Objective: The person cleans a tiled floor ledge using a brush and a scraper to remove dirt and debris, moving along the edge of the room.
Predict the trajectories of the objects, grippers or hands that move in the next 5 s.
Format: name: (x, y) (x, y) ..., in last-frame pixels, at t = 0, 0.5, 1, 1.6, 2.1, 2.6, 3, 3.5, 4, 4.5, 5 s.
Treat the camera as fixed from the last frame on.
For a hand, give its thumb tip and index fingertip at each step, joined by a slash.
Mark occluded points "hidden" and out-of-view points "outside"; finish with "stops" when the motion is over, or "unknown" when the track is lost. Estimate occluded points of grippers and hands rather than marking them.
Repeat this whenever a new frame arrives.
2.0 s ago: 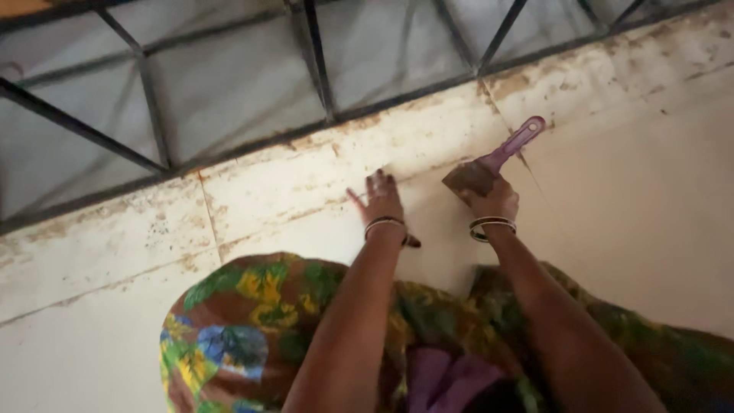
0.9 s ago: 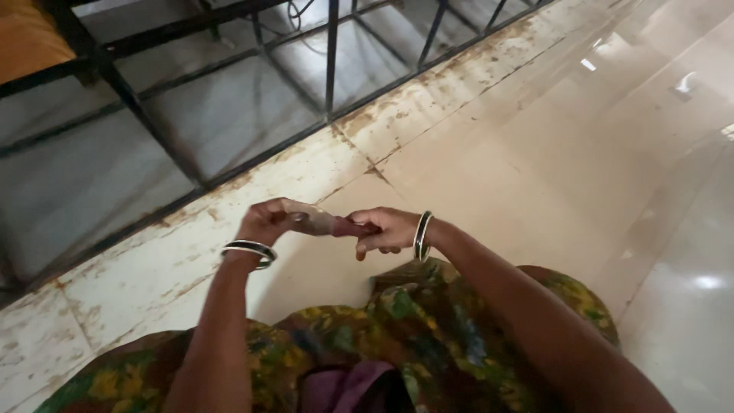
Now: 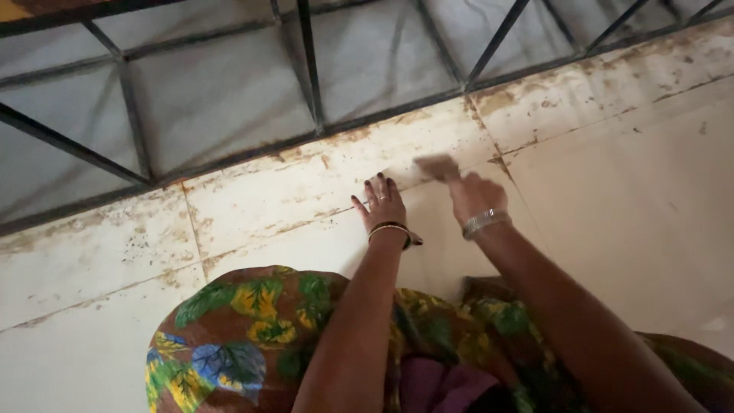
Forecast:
scraper with pink-purple handle: (450, 176) (433, 148) (438, 153) (403, 140) (387, 150) (377, 143) (370, 142) (363, 181) (401, 190) (338, 197) (331, 188)
left hand: (416, 244)/(388, 179) (419, 235)/(378, 173) (434, 246)/(388, 175) (436, 244)/(391, 174) (437, 242)/(395, 174) (429, 234)/(398, 183) (436, 236)/(400, 181) (427, 220)/(396, 178) (281, 227)/(273, 175) (270, 275)/(236, 196) (271, 274)/(237, 191)
right hand: (458, 192)/(454, 180) (442, 162)/(443, 161) (443, 170)/(443, 162) (409, 153)/(413, 153) (389, 166)/(395, 164) (380, 154)/(384, 149) (376, 158)/(387, 159) (370, 185)/(374, 181) (408, 208)/(406, 194) (362, 199)/(349, 199) (359, 179)/(340, 185)

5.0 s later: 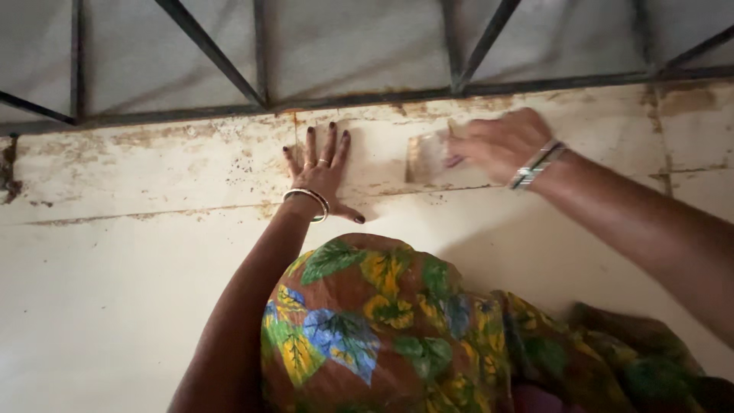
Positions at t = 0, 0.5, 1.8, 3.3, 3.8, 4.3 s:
scraper with pink-purple handle: (447, 155) (448, 170) (512, 199) (497, 180) (482, 193) (481, 192)
right hand: (484, 152)/(458, 153) (484, 163)/(458, 174) (528, 213)/(511, 203) (470, 205)/(474, 194) stops

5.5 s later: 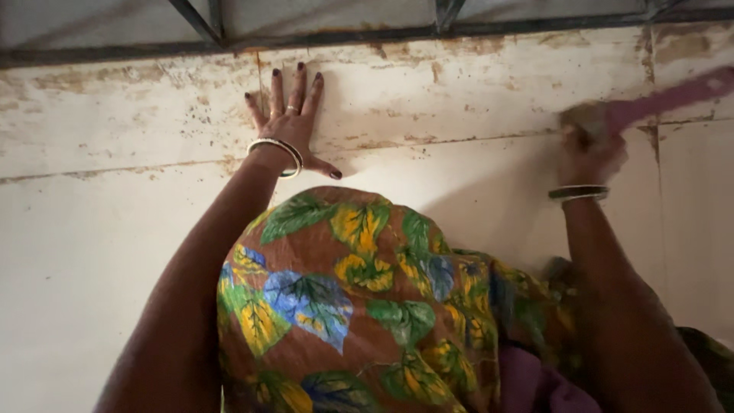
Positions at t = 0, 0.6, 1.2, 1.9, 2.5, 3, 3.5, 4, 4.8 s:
scraper with pink-purple handle: (619, 115) (593, 107) (577, 80) (531, 30) (626, 34) (450, 49) (420, 34) (400, 34) (395, 60)
right hand: (566, 126)/(578, 125) (555, 124)/(565, 130) (533, 104)/(550, 102) (504, 60)/(518, 54) (590, 69)/(620, 69) (433, 73)/(444, 57) (403, 64)/(411, 54) (396, 61)/(397, 53) (403, 65)/(399, 46)

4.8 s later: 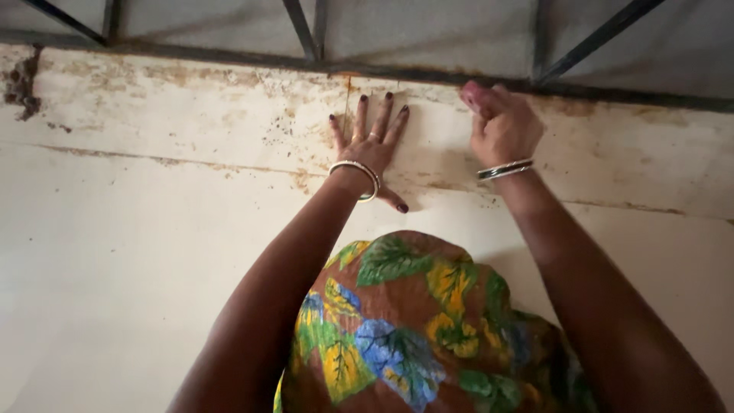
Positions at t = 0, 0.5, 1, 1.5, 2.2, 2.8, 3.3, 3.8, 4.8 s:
scraper with pink-purple handle: (479, 100) (581, 98) (480, 104) (558, 86) (531, 88) (567, 98) (691, 102) (624, 114) (482, 94)
right hand: (486, 106)/(487, 87) (536, 111)/(537, 97) (483, 95)/(490, 104) (550, 120)/(565, 116) (523, 107)/(523, 94) (558, 124)/(563, 96) (632, 122)/(668, 122) (597, 113)/(603, 114) (473, 112)/(484, 99)

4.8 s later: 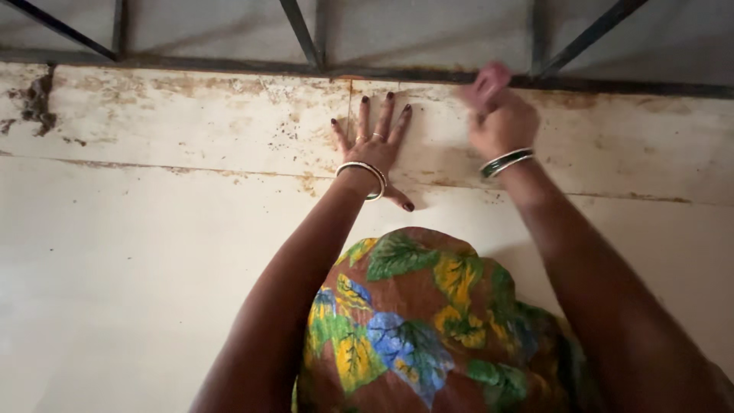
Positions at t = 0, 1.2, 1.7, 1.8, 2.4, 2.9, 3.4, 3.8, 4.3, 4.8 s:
scraper with pink-purple handle: (483, 91) (500, 81) (496, 70) (481, 91) (485, 91) (466, 95) (480, 86) (492, 79) stops
right hand: (474, 109)/(485, 95) (490, 106)/(499, 89) (489, 100)/(501, 91) (490, 100)/(492, 91) (498, 95)/(485, 95) (495, 92)/(484, 90) unknown

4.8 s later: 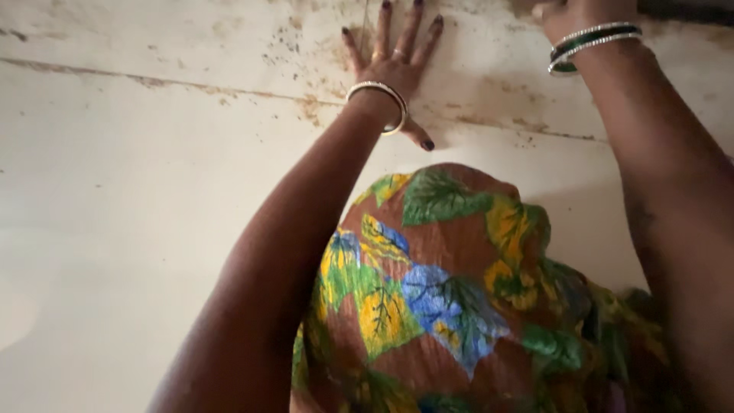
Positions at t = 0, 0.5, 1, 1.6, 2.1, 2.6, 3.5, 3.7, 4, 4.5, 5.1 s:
scraper with pink-purple handle: (530, 7) (532, 10) (543, 14) (537, 4) (504, 14) (492, 8) (692, 20) (543, 8) (622, 25) (576, 10) (557, 14)
right hand: (539, 9)/(554, 9) (543, 12)/outside (541, 31)/(552, 17) (540, 15)/outside (552, 27)/(567, 14) (503, 29)/(520, 12) (637, 47)/(670, 18) (538, 34)/(546, 10) (577, 48)/(586, 26) (546, 44)/(566, 16) (550, 40)/(571, 18)

